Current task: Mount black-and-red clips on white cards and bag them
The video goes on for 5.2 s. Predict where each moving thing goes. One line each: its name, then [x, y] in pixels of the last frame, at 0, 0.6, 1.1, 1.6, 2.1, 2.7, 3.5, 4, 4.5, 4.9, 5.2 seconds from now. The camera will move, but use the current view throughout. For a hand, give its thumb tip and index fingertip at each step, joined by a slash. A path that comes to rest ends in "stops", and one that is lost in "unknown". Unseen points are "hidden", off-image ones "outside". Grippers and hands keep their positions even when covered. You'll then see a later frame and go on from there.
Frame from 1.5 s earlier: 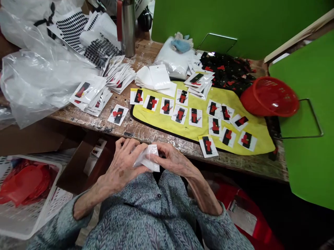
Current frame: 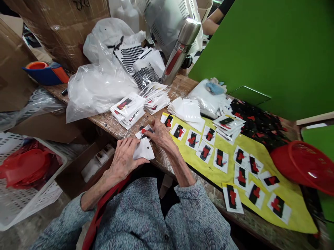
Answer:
white plastic pouch: [144, 149] [144, 147] [144, 147] [148, 152] [152, 156] [159, 160] [165, 161] [164, 161] [166, 164] [163, 168] [162, 173]
white card with black-and-red clip: [145, 131] [144, 132] [146, 133] [173, 149] [177, 160] [175, 161] [170, 162] [167, 163] [165, 169] [164, 173] [163, 178]
left hand: [148, 159]/[141, 143] [145, 154]/[142, 144] [146, 154]/[142, 143] [153, 161]/[149, 142] [159, 167]/[156, 145] [163, 166]/[163, 148] [166, 167]/[169, 148] [170, 164]/[164, 155] [167, 163]/[163, 171] [171, 161]/[166, 162] [171, 161]/[167, 167]
right hand: [146, 131]/[149, 126] [145, 132]/[147, 131] [149, 134]/[149, 133] [171, 143]/[175, 146] [177, 154]/[179, 157] [177, 156]/[177, 158] [175, 157]/[174, 158] [171, 159]/[178, 166] [169, 164]/[170, 171] [169, 164]/[171, 173] [174, 167]/[176, 174]

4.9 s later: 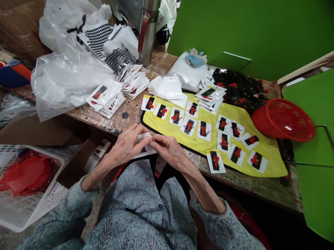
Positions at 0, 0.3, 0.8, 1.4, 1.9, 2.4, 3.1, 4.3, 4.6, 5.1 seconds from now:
white plastic pouch: [144, 147] [143, 151] [143, 159] [139, 149] [144, 161] [145, 166] [148, 152] [124, 110] [125, 110] [125, 115]
white card with black-and-red clip: [142, 150] [140, 154] [139, 161] [139, 162] [140, 164] [140, 167] [147, 158] [124, 115] [124, 113] [124, 117]
white plastic pouch: [172, 87] [172, 87] [172, 87] [172, 87] [172, 87] [172, 87] [172, 87] [172, 87] [175, 86] [158, 124]
left hand: [150, 138]/[147, 141] [150, 139]/[149, 145] [154, 143]/[150, 147] [148, 149]/[145, 158] [151, 148]/[147, 151] [154, 154]/[146, 156] [151, 141]/[147, 144] [128, 118]/[128, 113] [130, 116]/[128, 109] [161, 120]/[160, 118]
right hand: [150, 142]/[153, 150] [153, 143]/[156, 150] [148, 152]/[153, 156] [150, 149]/[156, 156] [148, 157]/[153, 161] unknown

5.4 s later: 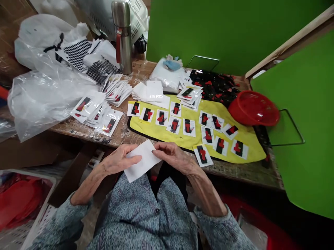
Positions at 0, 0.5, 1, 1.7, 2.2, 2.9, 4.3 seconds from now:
white plastic pouch: [142, 160] [134, 150] [130, 151] [132, 152] [146, 160] [144, 158] [147, 164]
left hand: [142, 157]/[144, 156] [145, 155]/[140, 162] [140, 156]/[138, 164] [141, 161]/[140, 173] [137, 151]/[141, 151] [139, 152]/[138, 153] [150, 170]/[148, 152]
right hand: [153, 150]/[154, 154] [142, 158]/[149, 166] [146, 156]/[140, 160] [148, 152]/[146, 149] [155, 160]/[150, 151] [149, 161]/[145, 160] [203, 156]/[208, 156]

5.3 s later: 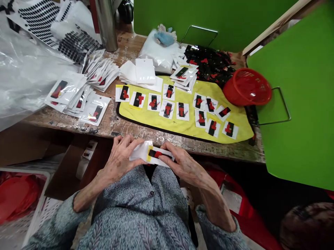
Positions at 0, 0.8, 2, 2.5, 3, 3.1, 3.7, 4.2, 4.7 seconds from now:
white plastic pouch: [141, 151] [145, 153] [135, 156] [135, 147] [89, 104] [95, 104] [92, 104] [93, 110] [93, 110]
white card with black-and-red clip: [159, 156] [145, 154] [133, 161] [132, 154] hidden hidden hidden [93, 114] [93, 114]
white plastic pouch: [146, 71] [146, 71] [146, 71] [146, 71] [146, 71] [146, 71] [146, 68] [132, 132] [135, 144]
left hand: [147, 159]/[144, 142] [149, 162]/[147, 144] [138, 141]/[134, 145] [136, 139]/[132, 144] [98, 115]/[101, 110] [103, 116]/[105, 111] [105, 112]/[103, 106] [137, 128]/[140, 126] [130, 140]/[130, 139]
right hand: [160, 155]/[161, 156] [149, 150]/[155, 154] [146, 148]/[145, 151] [142, 145]/[146, 150] [106, 94]/[108, 95] [122, 83]/[124, 81] [157, 68]/[155, 69] [147, 130]/[149, 127] [144, 145]/[151, 152]

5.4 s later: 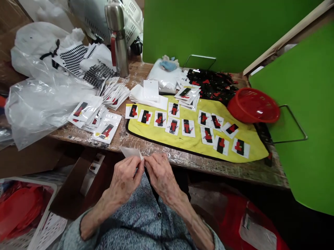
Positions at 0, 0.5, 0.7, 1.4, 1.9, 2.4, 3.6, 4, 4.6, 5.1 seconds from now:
white plastic pouch: [133, 154] [138, 155] [131, 156] [146, 158] [147, 166] [149, 163] [146, 159] [150, 164] [146, 162] [145, 161]
left hand: [142, 161]/[140, 171] [141, 160]/[140, 171] [145, 160]/[145, 170] [142, 155]/[144, 152] [146, 159]/[146, 159] [152, 174]/[145, 144] [144, 161]/[144, 154] [152, 171]/[150, 154] [147, 164]/[147, 155] [147, 165]/[144, 150]
right hand: [148, 161]/[142, 163] [152, 155]/[148, 162] [149, 153]/[147, 149] [158, 161]/[151, 157] [157, 169]/[150, 162] [151, 161]/[149, 157] [150, 159]/[147, 156] [146, 160]/[147, 164] [192, 128]/[191, 131] [187, 126]/[191, 126]

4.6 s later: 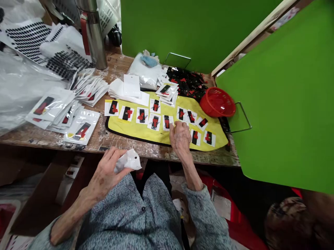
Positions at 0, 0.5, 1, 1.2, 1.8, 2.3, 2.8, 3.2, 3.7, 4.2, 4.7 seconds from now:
white plastic pouch: [128, 161] [126, 160] [124, 158] [124, 161] [128, 161] [129, 162] [123, 177] [124, 184] [127, 184] [126, 175] [122, 169]
white card with black-and-red clip: [168, 122] [168, 122] [143, 155] [140, 163] [133, 162] [128, 164] [119, 180] [119, 189] [120, 187] [119, 183] [119, 177]
left hand: [129, 163]/[128, 154] [129, 164]/[125, 149] [128, 162]/[124, 148] [130, 166]/[128, 151] [132, 168]/[129, 151] [133, 169]/[129, 152] [128, 160]/[129, 165] [127, 164]/[123, 172] [130, 164]/[124, 173] [128, 164]/[125, 169] [123, 158]/[120, 162]
right hand: [171, 124]/[170, 127] [167, 122]/[170, 122] [144, 155]/[149, 156] [141, 162]/[143, 160] [135, 160]/[136, 153] [132, 158]/[137, 161] [126, 169]/[136, 169] [125, 175]/[135, 173] [120, 181]/[128, 181] [122, 178]/[129, 178] [123, 160]/[129, 165]

